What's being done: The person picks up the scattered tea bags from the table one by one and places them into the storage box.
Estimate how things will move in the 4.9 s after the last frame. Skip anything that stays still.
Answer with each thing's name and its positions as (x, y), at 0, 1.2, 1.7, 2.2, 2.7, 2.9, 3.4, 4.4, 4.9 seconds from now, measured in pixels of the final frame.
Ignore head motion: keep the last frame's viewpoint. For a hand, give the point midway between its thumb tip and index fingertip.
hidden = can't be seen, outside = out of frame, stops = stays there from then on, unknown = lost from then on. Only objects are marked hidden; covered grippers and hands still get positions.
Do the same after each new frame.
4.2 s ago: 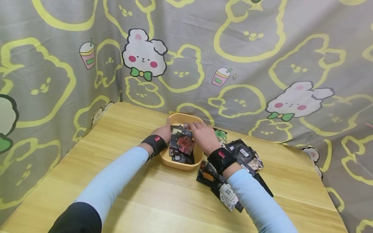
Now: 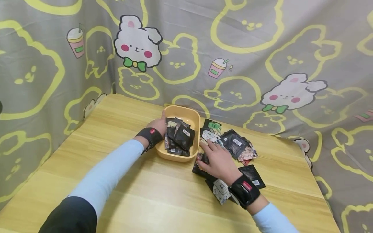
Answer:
black tea bag with white label: (220, 190) (229, 182) (215, 154) (181, 136) (184, 146) stops
black tea bag with barcode: (236, 190) (236, 190) (236, 190) (236, 190) (236, 190) (236, 190) (227, 183) (201, 125) (182, 131)
right hand: (202, 152) (233, 181) (220, 153) (188, 134) (200, 149) (219, 163) (229, 186) (209, 126) (187, 128)

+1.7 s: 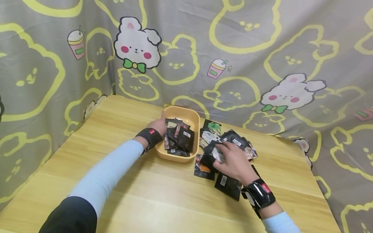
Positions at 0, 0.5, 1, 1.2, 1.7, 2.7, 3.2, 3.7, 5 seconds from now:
black tea bag with white label: (214, 154) (180, 136) (183, 147) stops
black tea bag with barcode: (228, 185) (228, 185) (228, 185) (228, 185) (226, 183) (200, 125) (181, 131) stops
black tea bag with barcode: (255, 173) (255, 173) (255, 173) (255, 173) (255, 173) (255, 173) (255, 173) (255, 173) (211, 128)
right hand: (220, 153) (187, 134) (199, 149) (218, 164) (228, 186) (208, 126) (186, 129) (234, 155) (215, 130)

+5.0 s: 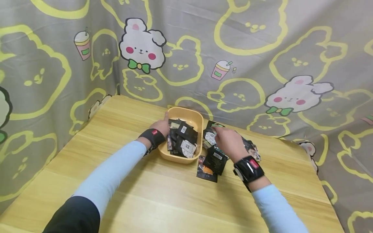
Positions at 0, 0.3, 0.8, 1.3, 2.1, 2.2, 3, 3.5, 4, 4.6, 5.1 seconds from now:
black tea bag with barcode: (214, 130) (191, 119) (186, 132) stops
black tea bag with barcode: (239, 145) (239, 145) (239, 145) (236, 143) (244, 144) (245, 144) (200, 119) (187, 124) stops
tea bag with peach-colored print: (254, 153) (254, 153) (254, 153) (254, 153) (254, 153) (254, 153) (254, 153) (254, 153) (254, 153) (247, 151) (247, 152)
right hand: (219, 132) (199, 122) (196, 129) (237, 144) (243, 149) (246, 148) (207, 120) (195, 127) (243, 146) (253, 159) (256, 153)

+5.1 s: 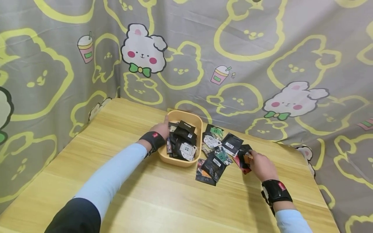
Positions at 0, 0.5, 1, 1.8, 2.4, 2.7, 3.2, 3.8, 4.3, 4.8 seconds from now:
tea bag with peach-colored print: (246, 155) (213, 129) (187, 127) (189, 130) (189, 130) (189, 130) (189, 130) hidden hidden hidden
tea bag with orange label: hidden (252, 162) (252, 162) (245, 159) (246, 158) (246, 152) (204, 126) (185, 126) stops
right hand: (255, 157) (218, 128) (191, 126) (246, 159) (253, 161) (257, 154) (211, 128) (186, 127) (225, 145) (245, 167)

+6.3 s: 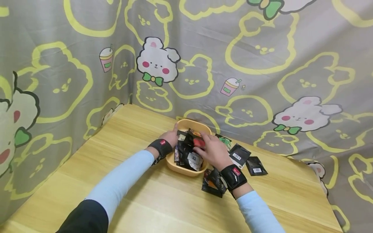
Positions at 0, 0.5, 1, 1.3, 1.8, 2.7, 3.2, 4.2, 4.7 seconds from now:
red tea bag: (198, 143) (197, 151) stops
black tea bag with barcode: (256, 166) (256, 166) (254, 165) (253, 165) (258, 153) (197, 135) stops
black tea bag with barcode: (240, 155) (240, 155) (240, 155) (240, 155) (240, 155) (240, 155) (238, 154) (236, 153) (239, 143)
right hand: (202, 140) (234, 145) (258, 159) (257, 166) (264, 156) (204, 130) (223, 134) (241, 153) (245, 143)

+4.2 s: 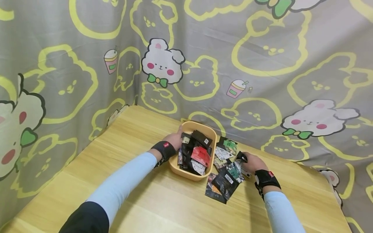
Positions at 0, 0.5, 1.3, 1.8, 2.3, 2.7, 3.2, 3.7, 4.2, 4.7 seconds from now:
black tea bag with barcode: (242, 157) (246, 147) (198, 141) (199, 141) (199, 141) (199, 141) (199, 141) (199, 141) (199, 141) hidden
black tea bag with white label: hidden (243, 169) (243, 169) (243, 169) (243, 164) (245, 167) (251, 166) (232, 143) (202, 130) (195, 140)
right hand: (247, 158) (251, 147) (204, 140) (232, 148) (246, 165) (249, 170) (258, 169) (241, 145) (207, 132) (210, 144)

